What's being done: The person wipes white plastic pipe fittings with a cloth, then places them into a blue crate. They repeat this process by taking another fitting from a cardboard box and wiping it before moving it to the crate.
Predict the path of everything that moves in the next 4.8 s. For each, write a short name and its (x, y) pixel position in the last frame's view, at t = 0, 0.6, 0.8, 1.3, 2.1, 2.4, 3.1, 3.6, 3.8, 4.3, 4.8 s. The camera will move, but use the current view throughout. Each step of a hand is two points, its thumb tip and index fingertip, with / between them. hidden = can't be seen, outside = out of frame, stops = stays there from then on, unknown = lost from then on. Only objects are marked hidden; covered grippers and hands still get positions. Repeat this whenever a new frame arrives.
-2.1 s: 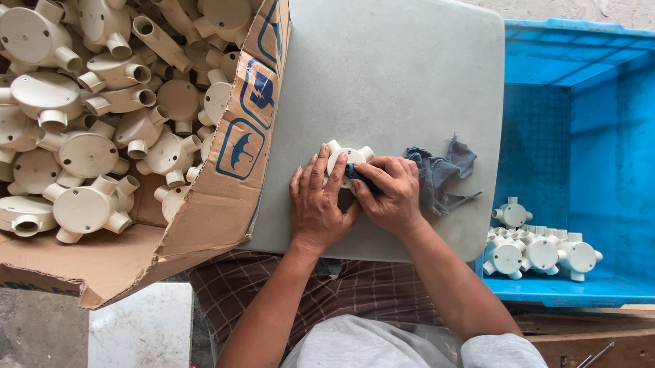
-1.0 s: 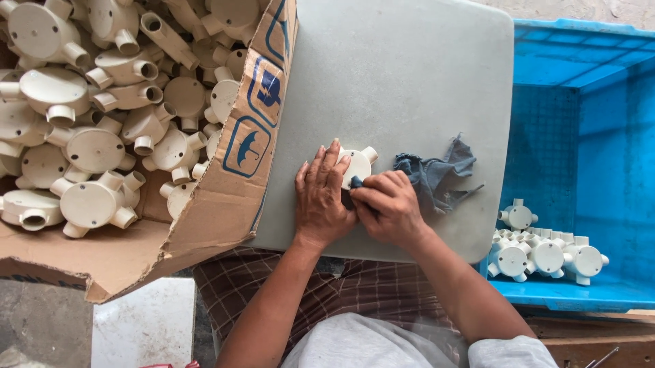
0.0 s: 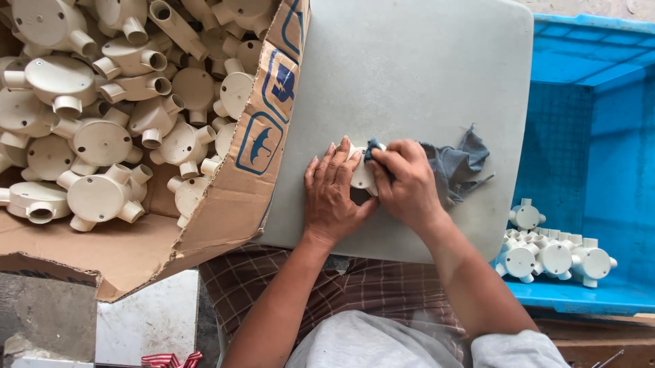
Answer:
dark blue cloth: (443, 168) (445, 171) (443, 175) (447, 168) (455, 174) stops
left hand: (376, 197)/(361, 157) (375, 197)/(359, 161) (374, 194)/(360, 159) (378, 194)/(359, 157) (382, 200)/(362, 159) (378, 196)/(364, 159) (383, 198)/(379, 160) (383, 201)/(379, 163) (382, 201)/(378, 164) (382, 200)/(377, 163) (379, 206)/(378, 156)
right hand: (373, 159)/(373, 154) (376, 160)/(377, 153) (371, 190)/(372, 184) (377, 180)/(378, 173) (398, 192)/(395, 195) (378, 200)/(379, 194) (392, 186)/(392, 183) (392, 187)/(389, 182) (392, 191)/(388, 188) (395, 189)/(394, 190) (396, 186)/(394, 176)

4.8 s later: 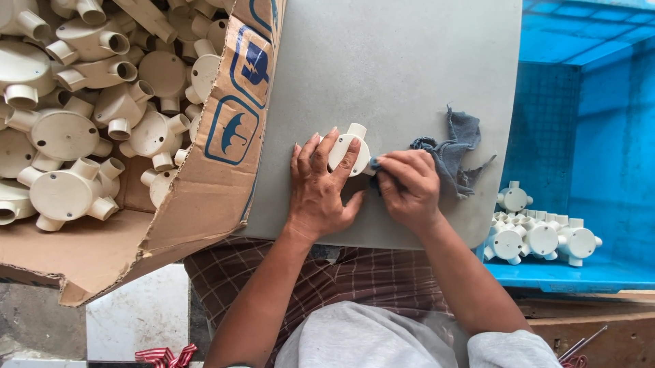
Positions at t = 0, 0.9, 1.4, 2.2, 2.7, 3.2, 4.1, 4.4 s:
white four-way pipe fitting: (349, 154) (352, 160) (350, 159) (350, 160) (347, 156) (347, 154) (349, 172) (353, 163)
left hand: (364, 195)/(360, 143) (354, 199)/(356, 147) (354, 197)/(354, 147) (351, 197)/(353, 146) (353, 194)/(348, 144) (357, 194)/(347, 144) (342, 193)/(340, 167) (339, 171)/(332, 141)
right hand: (379, 174)/(377, 163) (376, 167)/(374, 165) (376, 168)/(376, 166) (390, 160)/(392, 156) (387, 162)/(390, 155) (374, 176)/(371, 170) (367, 188)/(361, 175) (366, 189)/(359, 175)

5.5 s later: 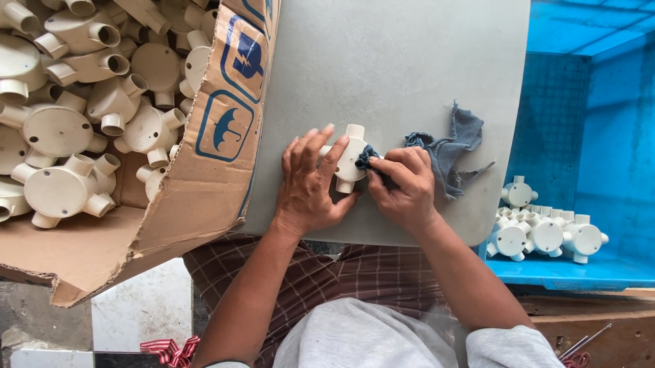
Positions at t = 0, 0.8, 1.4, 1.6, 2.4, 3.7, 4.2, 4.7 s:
dark blue cloth: (440, 153) (434, 152) (433, 151) (436, 146) (429, 148) (422, 153) stops
left hand: (358, 198)/(350, 138) (356, 189)/(351, 145) (358, 189)/(350, 144) (358, 188)/(347, 143) (353, 186)/(346, 142) (346, 187)/(326, 124) (341, 188)/(323, 129) (347, 193)/(331, 130)
right hand: (370, 169)/(370, 161) (357, 180)/(358, 177) (357, 172)/(358, 166) (366, 148)/(367, 144) (357, 163)/(358, 157) (337, 145)/(335, 137) (334, 183)/(328, 177) (337, 153)/(331, 142)

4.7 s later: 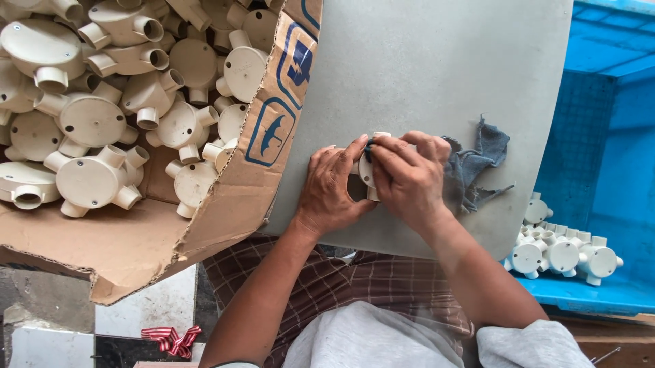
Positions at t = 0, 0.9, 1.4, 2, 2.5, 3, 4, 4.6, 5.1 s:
white four-way pipe fitting: (378, 167) (381, 165) (383, 166) (383, 166) (387, 169) (386, 168) (381, 159) (400, 186) (532, 206)
dark blue cloth: (463, 169) (464, 169) (465, 171) (464, 169) (468, 171) (469, 171) (482, 154) (455, 152) (455, 152)
left hand: (377, 200)/(368, 135) (380, 197)/(366, 138) (380, 198)/(371, 143) (380, 199)/(370, 145) (383, 202)/(374, 149) (384, 201)/(374, 148) (375, 196)/(367, 139) (397, 225)/(386, 165) (516, 248)/(523, 175)
right hand: (373, 159)/(369, 148) (369, 165)/(365, 153) (375, 167)/(370, 159) (373, 166)/(369, 160) (377, 160)/(379, 152) (380, 158)/(380, 155) (417, 146)/(413, 135) (428, 201)/(433, 175) (550, 226)/(570, 205)

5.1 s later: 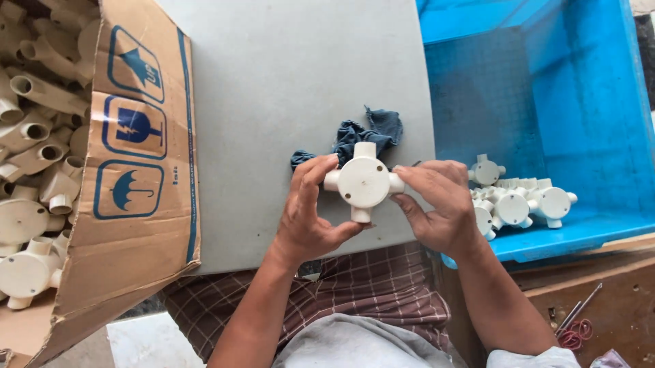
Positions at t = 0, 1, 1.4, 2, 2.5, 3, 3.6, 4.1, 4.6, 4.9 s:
white four-way pipe fitting: (364, 182) (559, 194) (579, 218) (540, 164) (537, 152) (525, 154) (510, 167) (510, 167) (510, 168) (508, 174)
left hand: (370, 223)/(335, 159) (571, 234)/(586, 166) (588, 234)/(606, 190) (546, 165)/(557, 140) (547, 141)/(542, 133) (532, 153)/(522, 143) (508, 171)/(505, 159) (507, 168)/(501, 161) (515, 161)/(506, 151) (544, 160)/(536, 146)
right hand: (392, 194)/(395, 171) (596, 225)/(627, 209) (620, 243)/(644, 234) (579, 172)/(587, 158) (576, 148)/(571, 143) (572, 132)/(550, 145) (548, 140)/(538, 154) (549, 138)/(538, 157) (559, 139)/(547, 155) (567, 155)/(563, 158)

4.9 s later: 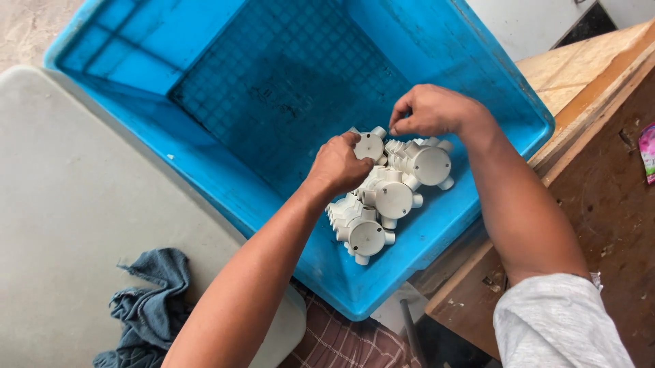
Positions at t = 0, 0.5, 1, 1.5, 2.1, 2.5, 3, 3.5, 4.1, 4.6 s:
left hand: (367, 162)/(357, 139) (375, 192)/(366, 157) (295, 279)/(275, 220) outside outside outside outside outside outside outside
right hand: (391, 133)/(393, 133) (407, 168)/(400, 154) (325, 248)/(313, 226) outside outside outside outside outside outside outside

